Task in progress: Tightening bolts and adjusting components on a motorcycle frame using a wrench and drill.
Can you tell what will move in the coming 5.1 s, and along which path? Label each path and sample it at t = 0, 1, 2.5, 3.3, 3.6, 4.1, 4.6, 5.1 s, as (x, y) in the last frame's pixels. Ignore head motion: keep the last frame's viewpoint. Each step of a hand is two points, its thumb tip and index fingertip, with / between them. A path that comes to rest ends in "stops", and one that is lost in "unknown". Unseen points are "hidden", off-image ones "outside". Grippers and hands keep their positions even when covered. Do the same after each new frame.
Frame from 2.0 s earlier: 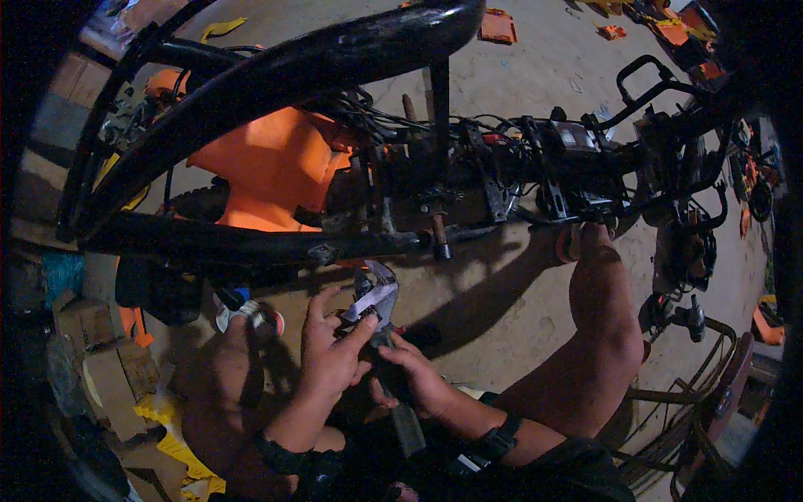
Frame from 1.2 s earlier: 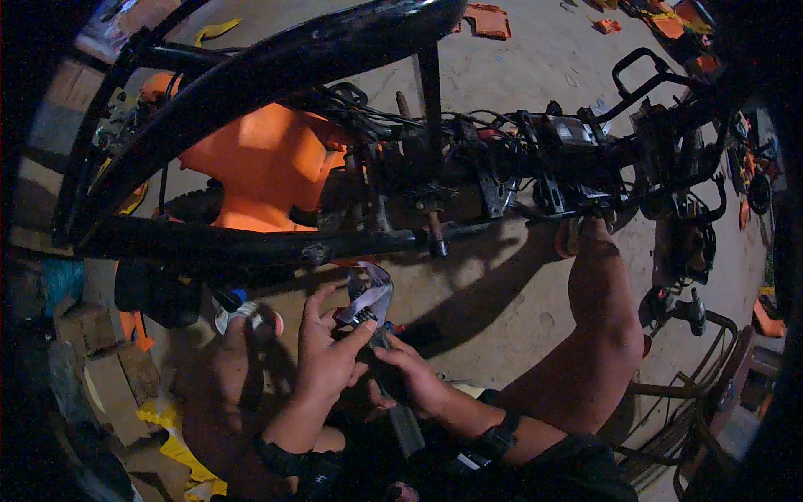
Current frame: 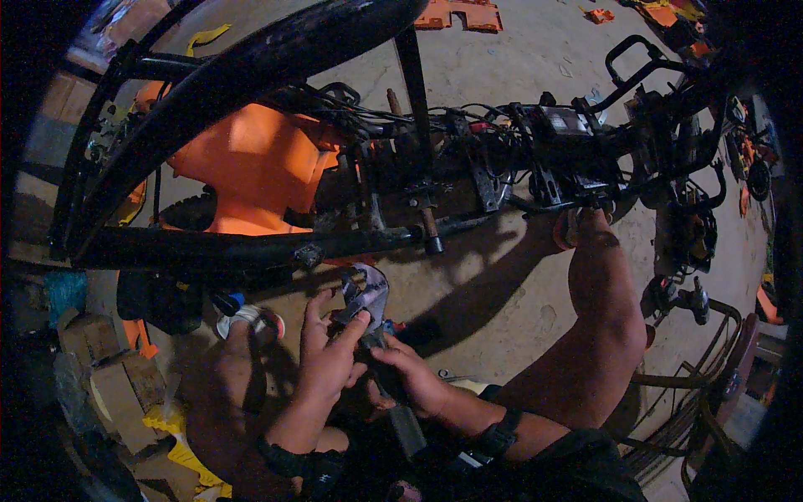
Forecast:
large adjustable wrench: (380, 351) (389, 354) (425, 322) (426, 317) (427, 313) (419, 312) stops
left hand: (365, 319)/(335, 292) (380, 323)/(358, 290) (426, 291)/(411, 268) (432, 284)/(413, 265) (438, 289)/(415, 261) (427, 285)/(407, 262) stops
right hand: (374, 347)/(356, 337) (384, 344)/(370, 341) (415, 327)/(415, 327) (416, 320)/(414, 319) (415, 317)/(414, 313) (409, 313)/(406, 313) stops

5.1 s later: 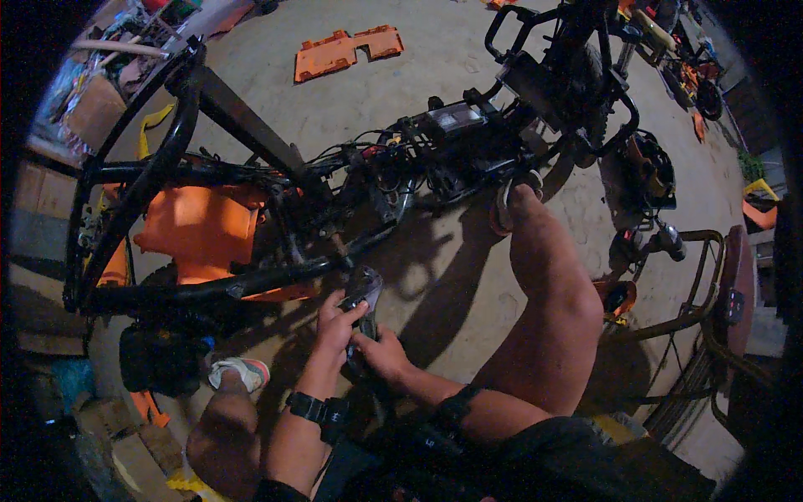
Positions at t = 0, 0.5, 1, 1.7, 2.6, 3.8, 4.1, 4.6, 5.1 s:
large adjustable wrench: (368, 329) (377, 325) (399, 321) (386, 349) (393, 340) (397, 342) (377, 353) (372, 353) (364, 346)
black pedal crank arm: (349, 266) (349, 266) (369, 257) (352, 267) stops
left hand: (365, 302)/(351, 288) (364, 360)/(358, 353) (414, 391)/(403, 373) (442, 381)/(436, 360) (442, 384)/(437, 367) (427, 395)/(409, 386) (388, 412)/(384, 399) (391, 423)/(380, 405) (375, 409)/(372, 395)
right hand: (356, 336)/(359, 336) (367, 325)/(369, 325) (389, 310)/(392, 317) (379, 353)/(384, 340) (385, 344)/(396, 331) (385, 332)/(386, 343) (366, 334)/(364, 350) (363, 345)/(357, 361) (359, 337)/(353, 351)

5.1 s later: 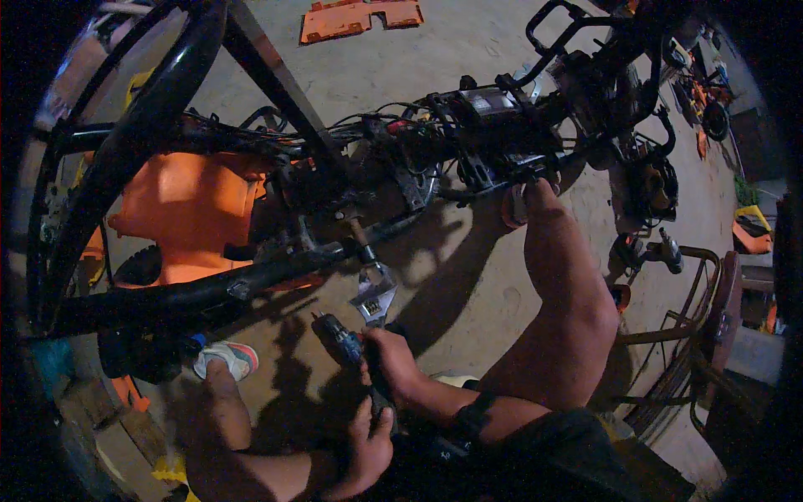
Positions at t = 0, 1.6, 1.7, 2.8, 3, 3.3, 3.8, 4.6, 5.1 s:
large adjustable wrench: (374, 341) (387, 325) (387, 325) (391, 315) (392, 314) (389, 307) (394, 309) (372, 332) (374, 330)
black pedal crank arm: (369, 257) (381, 262) (382, 262) (383, 250) (382, 249) (380, 250) (378, 248) (348, 263) (357, 263)
left hand: (387, 409)/(382, 393) (401, 401)/(390, 381) (402, 402)/(392, 383) (412, 386)/(390, 361) (399, 365)/(392, 352) (394, 364)/(394, 352) (418, 367)/(404, 345) (419, 381)/(405, 357) (416, 386)/(402, 361)
right hand: (368, 330)/(360, 345) (375, 325)/(373, 333) (375, 326)/(374, 334) (377, 313)/(375, 321) (378, 308)/(383, 322) (377, 304)/(382, 318) (377, 313)/(392, 315) (364, 344)/(380, 333) (368, 341)/(384, 329)

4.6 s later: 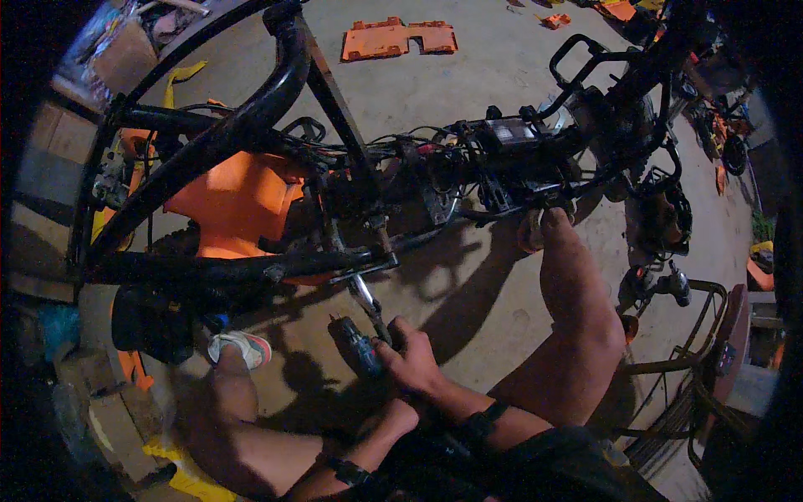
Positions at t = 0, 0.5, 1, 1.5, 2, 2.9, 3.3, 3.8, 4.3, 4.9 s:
large adjustable wrench: (385, 336) (387, 335) (387, 323) (386, 326) (384, 324) (391, 324) (397, 326) (400, 325) (404, 327) (420, 321)
black pedal crank arm: (371, 269) (379, 270) (388, 264) (386, 265) (385, 264) (389, 267) (392, 271) (393, 271) (395, 272) (404, 268)
left hand: (423, 388)/(413, 365) (420, 393)/(409, 368) (405, 386)/(389, 367) (398, 376)/(385, 360) (411, 367)/(387, 343) (405, 372)/(392, 352) (401, 392)/(391, 378) (405, 391)/(398, 387) (408, 393)/(406, 383) (413, 397)/(412, 373)
right hand: (377, 345)/(392, 337) (381, 344)/(397, 334) (387, 332)/(405, 321) (388, 332)/(406, 320) (383, 342)/(395, 330) (383, 334)/(400, 317) (386, 329)/(402, 316) (389, 325)/(402, 307) (391, 330)/(401, 320) (409, 323)/(423, 318)

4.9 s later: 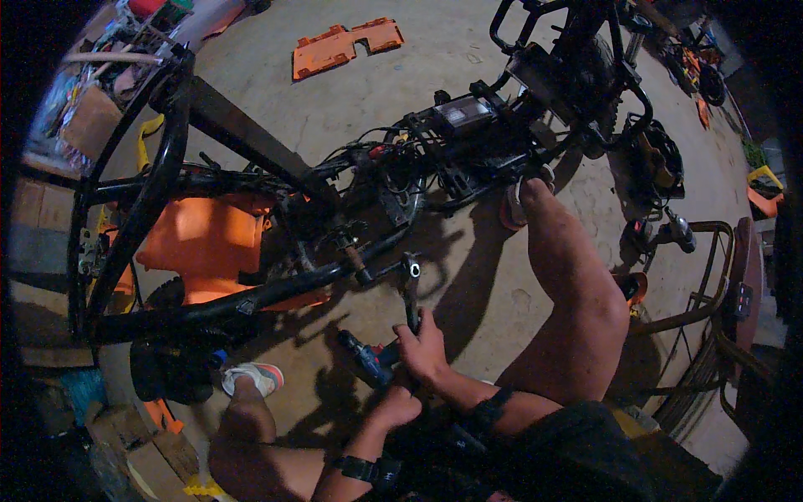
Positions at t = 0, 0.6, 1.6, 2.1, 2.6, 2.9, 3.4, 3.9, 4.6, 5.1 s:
large adjustable wrench: (413, 321) (399, 329) (384, 337) (382, 336) (377, 340) (381, 344) (374, 341) (388, 353) (377, 373) (367, 392)
black pedal crank arm: (386, 271) (372, 262) (348, 268) (343, 271) (330, 276) (340, 272) (333, 258) (333, 271) (337, 280) (335, 270)
left hand: (421, 397)/(418, 373) (436, 384)/(431, 360) (426, 400)/(409, 371) (426, 398)/(414, 375) (320, 293)/(301, 255) (343, 281)/(331, 264) (342, 276)/(330, 267) (345, 274)/(333, 269) (352, 285)/(342, 278) (343, 277)/(336, 275)
right hand: (398, 326)/(413, 318) (385, 336)/(403, 317) (363, 350)/(366, 325) (363, 347)/(367, 327) (353, 337)/(352, 332) (357, 326)/(354, 327) (352, 322)/(348, 326) (374, 336)/(370, 343) (364, 364)/(361, 389) (362, 377)/(351, 402)

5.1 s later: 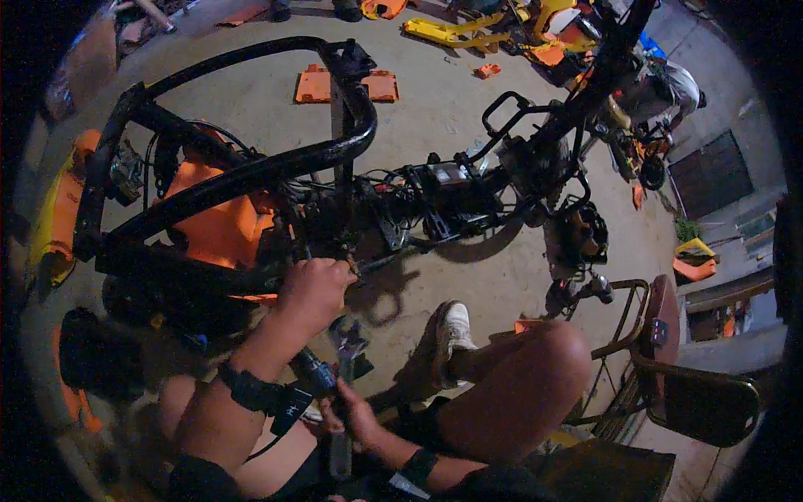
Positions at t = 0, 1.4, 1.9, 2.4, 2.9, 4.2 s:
black pedal crank arm: (341, 272) (342, 285) (341, 292) (344, 291) (341, 282) (338, 277)
left hand: (349, 279)/(340, 278) (341, 289)/(331, 278) (323, 306)/(314, 293) (317, 303)/(310, 297) (307, 295)/(308, 283) (318, 278)/(298, 268)
right hand: (339, 379)/(326, 404) (350, 374)/(340, 384) stops

